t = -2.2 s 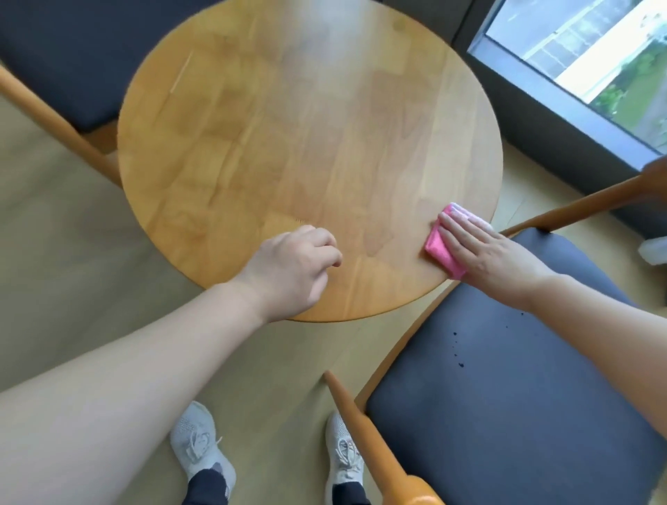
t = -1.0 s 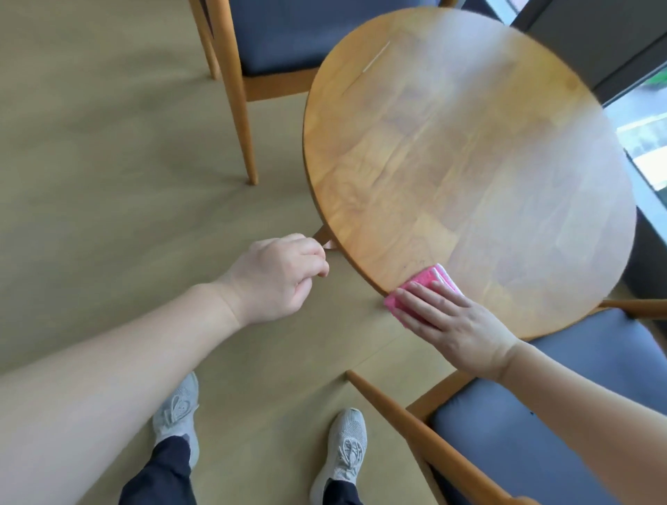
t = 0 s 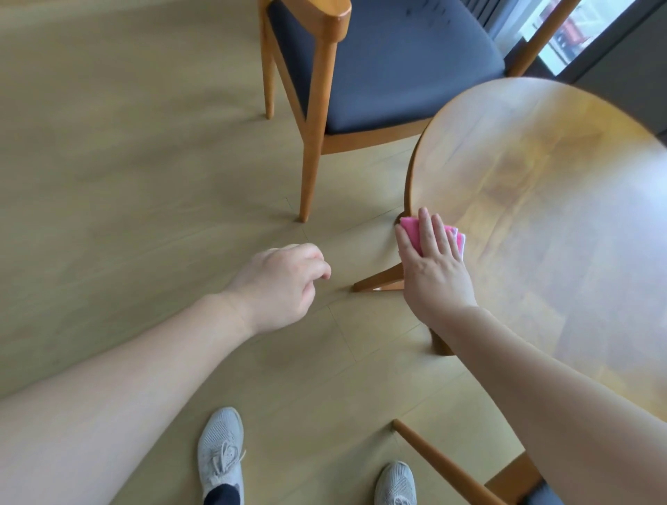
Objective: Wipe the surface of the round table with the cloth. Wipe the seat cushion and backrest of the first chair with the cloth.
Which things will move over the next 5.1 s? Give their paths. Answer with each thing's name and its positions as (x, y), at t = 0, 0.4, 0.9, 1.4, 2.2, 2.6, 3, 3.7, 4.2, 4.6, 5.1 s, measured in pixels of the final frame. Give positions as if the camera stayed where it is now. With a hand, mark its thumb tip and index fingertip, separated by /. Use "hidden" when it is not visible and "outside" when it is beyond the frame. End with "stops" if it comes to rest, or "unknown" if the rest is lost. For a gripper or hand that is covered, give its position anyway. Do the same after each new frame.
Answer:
pink cleaning cloth: (430, 237) (420, 197) outside hidden outside outside outside outside outside outside outside
left hand: (305, 277)/(326, 275) (297, 247)/(318, 247) outside unknown
right hand: (422, 264)/(405, 217) (411, 216)/(411, 169) outside unknown

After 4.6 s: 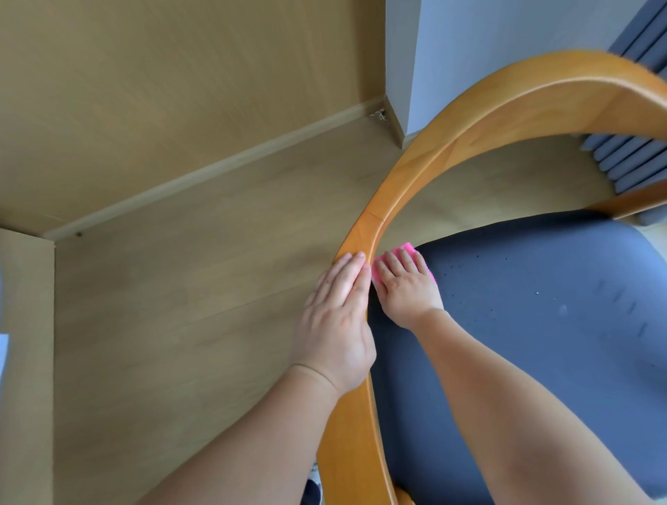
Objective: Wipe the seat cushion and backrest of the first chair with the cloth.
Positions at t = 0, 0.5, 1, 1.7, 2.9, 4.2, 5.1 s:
pink cleaning cloth: (401, 267) (489, 250) (453, 274) (409, 322) (437, 353) (524, 374) (433, 437)
left hand: (356, 306)/(365, 262) (370, 312)/(368, 307) (375, 316)/(378, 310) (383, 328)/(377, 342) (392, 344)/(370, 357) (401, 359)/(378, 359) (419, 439)/(391, 444)
right hand: (377, 278)/(381, 261) (474, 254)/(482, 232) (431, 283)/(442, 257) (390, 341)/(391, 306) (411, 369)/(421, 336) (496, 381)/(518, 353) (413, 464)/(416, 423)

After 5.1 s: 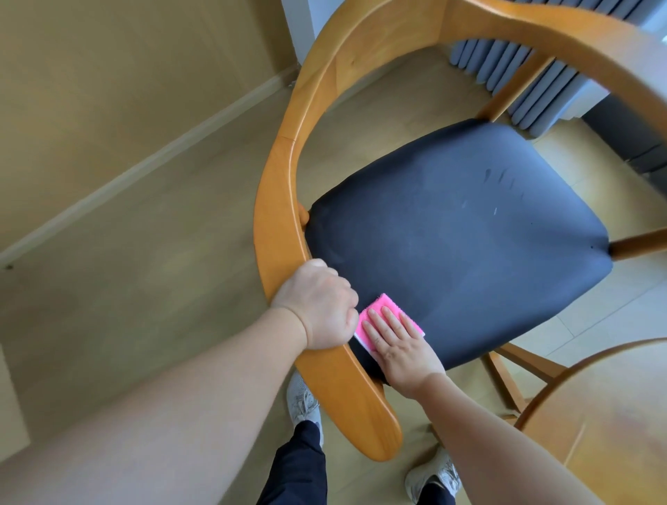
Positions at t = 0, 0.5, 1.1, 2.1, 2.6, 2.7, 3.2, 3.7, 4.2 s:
pink cleaning cloth: (385, 324) (455, 293) (459, 331) (531, 292) (588, 228) (589, 227) (462, 250) (488, 223) (551, 180)
left hand: (355, 299)/(337, 312) (358, 296)/(339, 307) (362, 297)/(348, 303) (460, 242)/(452, 250) (448, 220)/(444, 231) (437, 222)/(432, 231) (422, 201)/(405, 197) (421, 195)/(405, 191) (416, 192)/(400, 190)
right hand: (373, 351)/(368, 317) (445, 304)/(453, 277) (433, 335)/(457, 315) (510, 289)/(538, 275) (575, 226)/(603, 216) (573, 228)/(602, 217) (440, 262)/(452, 243) (473, 232)/(485, 214) (548, 177)/(567, 168)

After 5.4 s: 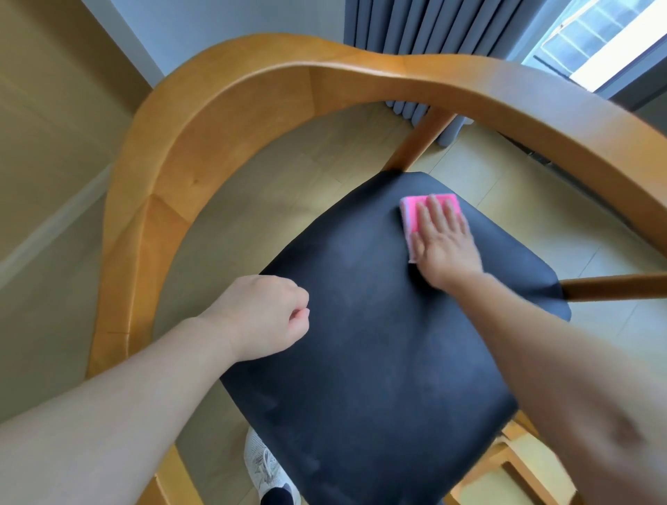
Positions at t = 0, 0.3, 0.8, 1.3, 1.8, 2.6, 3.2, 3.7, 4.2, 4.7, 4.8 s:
pink cleaning cloth: (429, 221) (446, 203) (329, 235) (327, 228) (400, 203) (426, 326) (395, 428) (283, 404) (268, 409) (366, 496) (388, 491)
left hand: (304, 302)/(280, 315) (296, 305)/(273, 316) (272, 308)/(268, 319) (279, 305)/(274, 315) (289, 300)/(284, 310) (296, 333)/(288, 347) (190, 407)/(157, 442) (132, 467)/(118, 388) (132, 464)/(118, 386) (147, 467)/(121, 399) (171, 483)/(140, 413)
right hand: (418, 229)/(427, 201) (442, 205)/(456, 184) (313, 262)/(311, 231) (310, 245)/(312, 221) (389, 212)/(395, 186) (409, 345)/(415, 307) (394, 470)/(375, 430) (287, 432)/(252, 411) (261, 455)/(235, 430) outside outside

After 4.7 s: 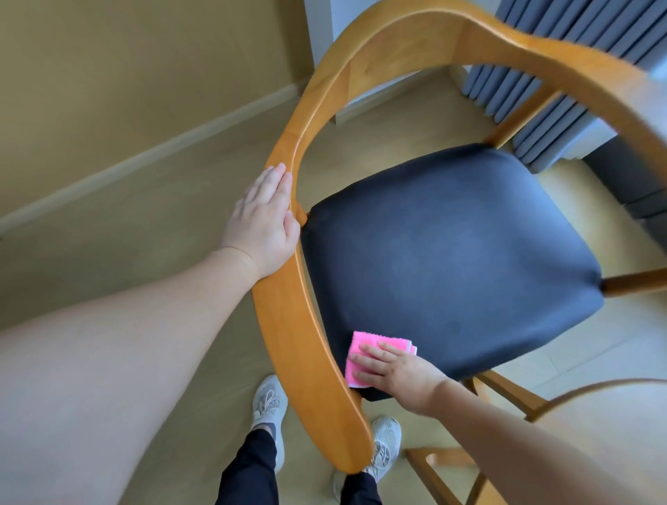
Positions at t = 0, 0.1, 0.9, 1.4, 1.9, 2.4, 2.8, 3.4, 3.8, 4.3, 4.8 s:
pink cleaning cloth: (375, 358) (394, 360) hidden hidden outside (350, 433) (329, 425) (317, 380) (304, 352) (301, 356) (290, 333)
left hand: (286, 210)/(286, 171) (296, 222)/(293, 181) unknown
right hand: (392, 379)/(353, 366) (407, 378)/(369, 368) unknown

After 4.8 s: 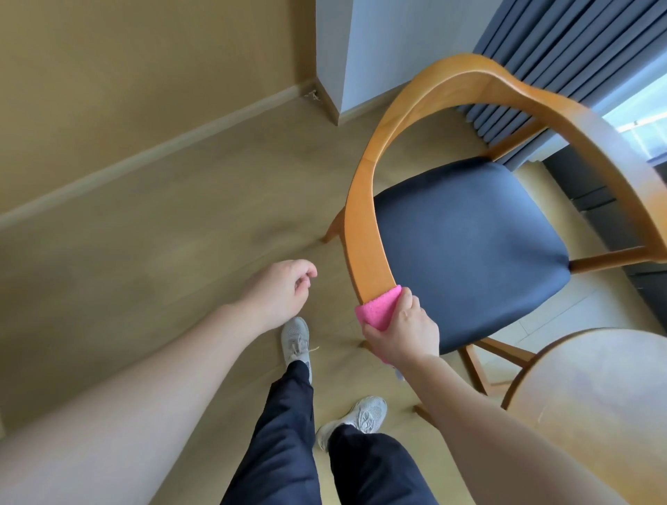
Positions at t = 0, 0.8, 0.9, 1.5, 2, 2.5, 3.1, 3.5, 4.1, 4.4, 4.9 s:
pink cleaning cloth: (381, 311) (356, 255) (355, 245) (362, 175) (362, 173) (361, 182) (383, 129) (413, 108) (425, 98) (435, 91) (453, 84)
left hand: (302, 276)/(314, 273) (280, 203)/(294, 202) (280, 201)/(294, 200) (280, 196)/(291, 190) (286, 182)/(296, 174) (305, 179)/(315, 173) (321, 161)/(329, 158) (346, 141)/(346, 144) (369, 127)/(369, 131) (383, 119)/(382, 124) (413, 125)/(411, 129)
right hand: (362, 316)/(400, 294) (340, 246)/(374, 241) (340, 236)/(373, 233) (359, 170)/(377, 174) (368, 166)/(379, 141) (365, 194)/(333, 191) (379, 122)/(365, 131) (425, 103)/(397, 90) (428, 99)/(407, 75) (437, 92)/(420, 65) (452, 91)/(444, 55)

